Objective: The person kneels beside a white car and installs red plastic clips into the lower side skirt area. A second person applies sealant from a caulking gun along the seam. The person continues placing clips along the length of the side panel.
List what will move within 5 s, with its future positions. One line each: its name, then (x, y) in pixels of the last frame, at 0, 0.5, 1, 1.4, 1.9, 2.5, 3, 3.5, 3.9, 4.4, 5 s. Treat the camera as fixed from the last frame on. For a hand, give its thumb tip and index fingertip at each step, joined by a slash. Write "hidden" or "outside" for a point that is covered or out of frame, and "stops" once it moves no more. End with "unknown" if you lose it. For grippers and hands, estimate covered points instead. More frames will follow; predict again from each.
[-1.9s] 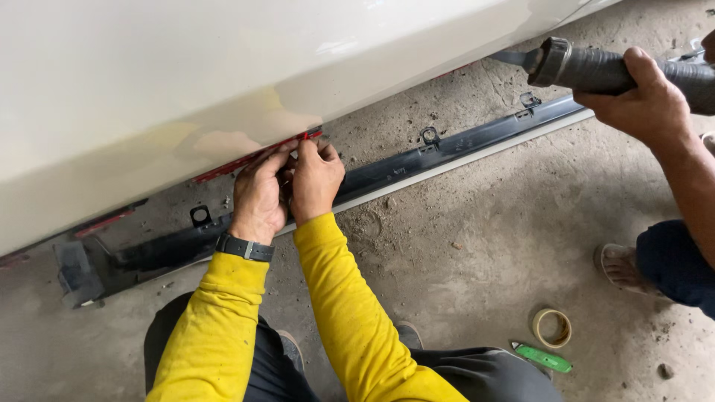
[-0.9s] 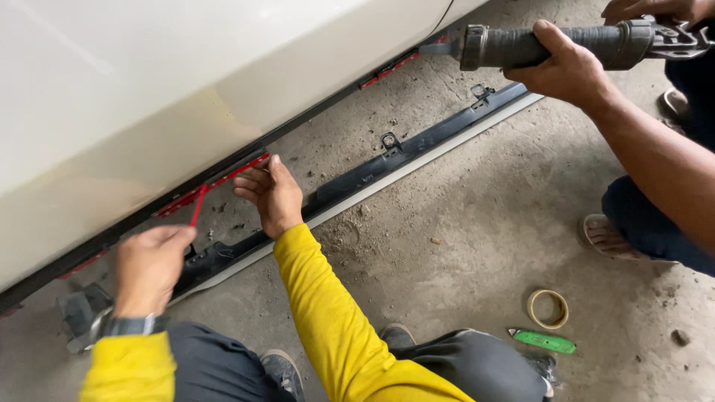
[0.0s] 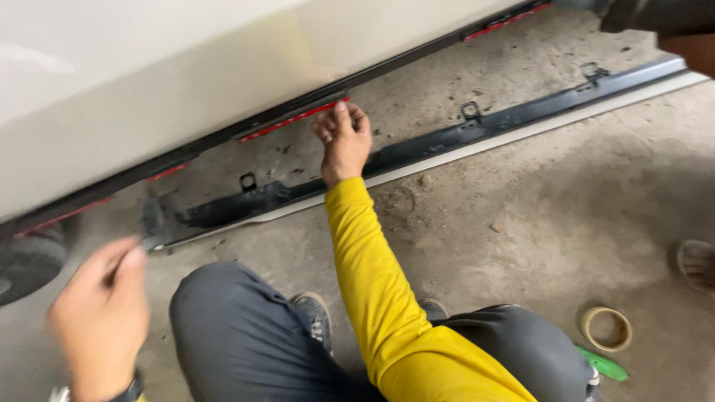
left hand: (134, 260)/(129, 252) (303, 143)/(300, 146) (203, 128)/(210, 117) (204, 132)/(217, 124) (214, 140)/(222, 131) (210, 140)/(216, 128) (203, 140)/(206, 132) (200, 143)/(201, 135) (202, 140)/(200, 137) (192, 141)/(192, 135) (201, 145)/(201, 140)
right hand: (343, 100)/(344, 100) (351, 93)/(345, 95) (225, 136)/(230, 127) (210, 141)/(217, 134) (210, 145)/(216, 142) (208, 139)/(215, 136) (204, 139)/(211, 135) (197, 134)/(206, 133) (202, 136)/(210, 139) (202, 140)/(206, 140) (205, 141)/(215, 141)

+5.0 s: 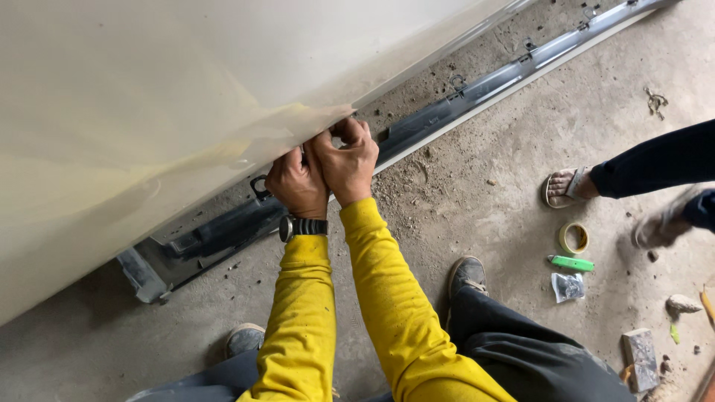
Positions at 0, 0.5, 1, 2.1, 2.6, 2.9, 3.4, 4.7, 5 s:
red tape backing strip: hidden (427, 103) (452, 232) stops
left hand: (306, 136)/(300, 131) (310, 136)/(303, 134) (309, 136)/(312, 131) (177, 207)/(188, 193) (215, 197)/(221, 186) (206, 195)/(216, 186) (194, 203)/(216, 182) stops
right hand: (320, 128)/(327, 127) (465, 123)/(464, 124) (394, 179)/(387, 188) (271, 160)/(263, 158) (338, 150)/(339, 132) (246, 204)/(243, 193) (231, 193)/(231, 187) (229, 186)/(229, 186) (229, 187)/(230, 184)

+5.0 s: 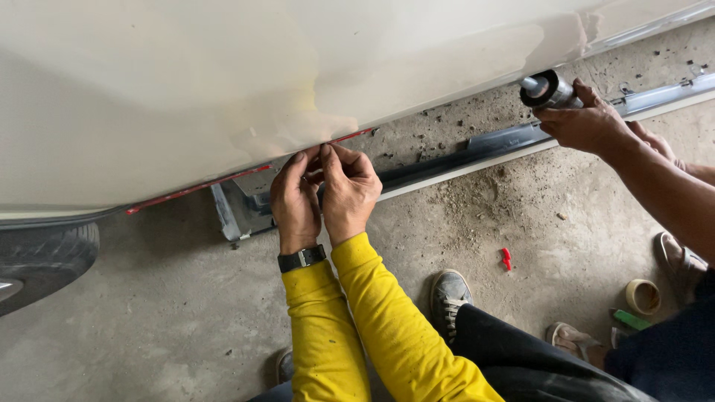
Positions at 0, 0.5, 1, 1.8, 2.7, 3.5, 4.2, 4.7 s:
short red tape backing strip: (346, 137) (346, 137) (346, 137) (346, 137) (346, 137) (343, 144) (448, 160) (380, 260)
left hand: (297, 156)/(317, 142) (297, 157)/(317, 141) (297, 157)/(318, 142) (296, 158)/(318, 145) (296, 159)/(314, 151) (295, 165)/(312, 154) (298, 158)/(317, 145) (252, 174)/(247, 173)
right hand: (330, 150)/(330, 149) (332, 150)/(330, 150) (332, 149)/(330, 149) (330, 153)/(328, 150) (328, 148)/(331, 156) (331, 152)/(338, 154) (441, 161)/(443, 160) (373, 202)/(370, 201)

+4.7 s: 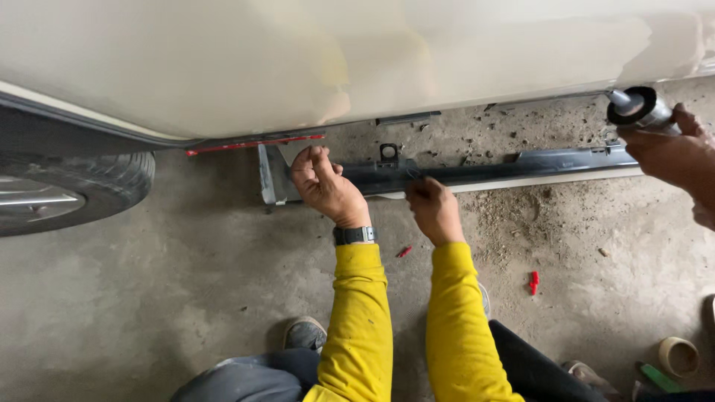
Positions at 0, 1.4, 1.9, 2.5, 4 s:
left hand: (309, 136)/(305, 135) (267, 141)/(269, 144) (285, 141)/(280, 142) (286, 144)/(282, 142) (259, 142)/(267, 144)
right hand: (413, 193)/(409, 192) (331, 143)/(328, 145) (327, 140)/(324, 144) (331, 134)/(329, 140) (328, 136)/(333, 140)

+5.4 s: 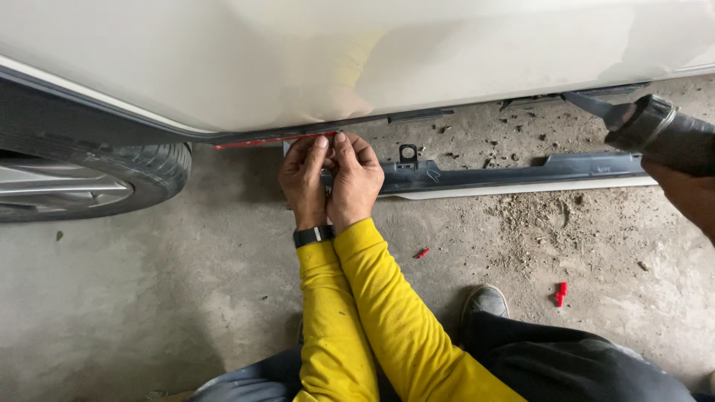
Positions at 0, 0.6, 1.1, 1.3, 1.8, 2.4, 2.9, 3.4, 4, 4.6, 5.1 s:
left hand: (322, 126)/(322, 124) (306, 123)/(312, 119) (307, 122)/(314, 127) (306, 123)/(314, 123) (313, 122)/(316, 126) (315, 128)/(318, 130) (315, 132)/(317, 133) (317, 134)/(319, 137) (318, 132)/(318, 135) (345, 139)/(337, 135) (345, 132)/(338, 133)

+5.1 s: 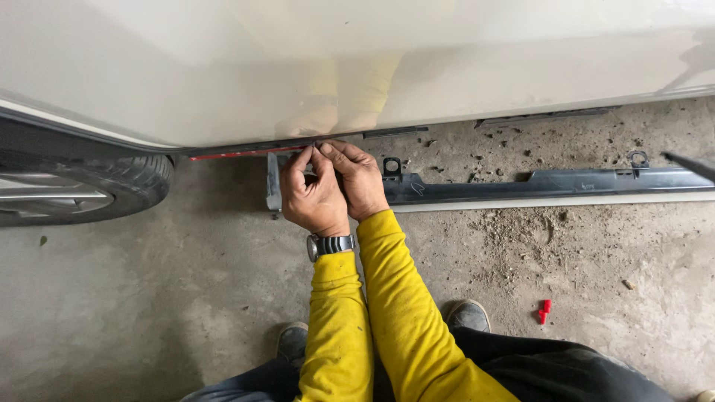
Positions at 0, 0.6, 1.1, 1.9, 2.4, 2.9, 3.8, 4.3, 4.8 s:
red tape backing strip: (251, 153) (251, 153) (251, 153) (251, 153) (251, 153) (253, 153) hidden hidden (513, 193)
left hand: (316, 150)/(308, 151) (318, 149)/(309, 150) (315, 150)/(308, 149) (314, 152)/(309, 150) (314, 149)/(307, 148) (307, 153)/(303, 153) (177, 262)/(187, 253) (414, 192)/(431, 185) (521, 201)/(510, 204)
right hand: (329, 149)/(321, 143) (329, 150)/(320, 145) (328, 152)/(321, 145) (326, 153)/(326, 143) (321, 149)/(326, 140) (322, 148)/(326, 139) (320, 151)/(323, 143) (467, 196)/(467, 184) (611, 192)/(601, 183)

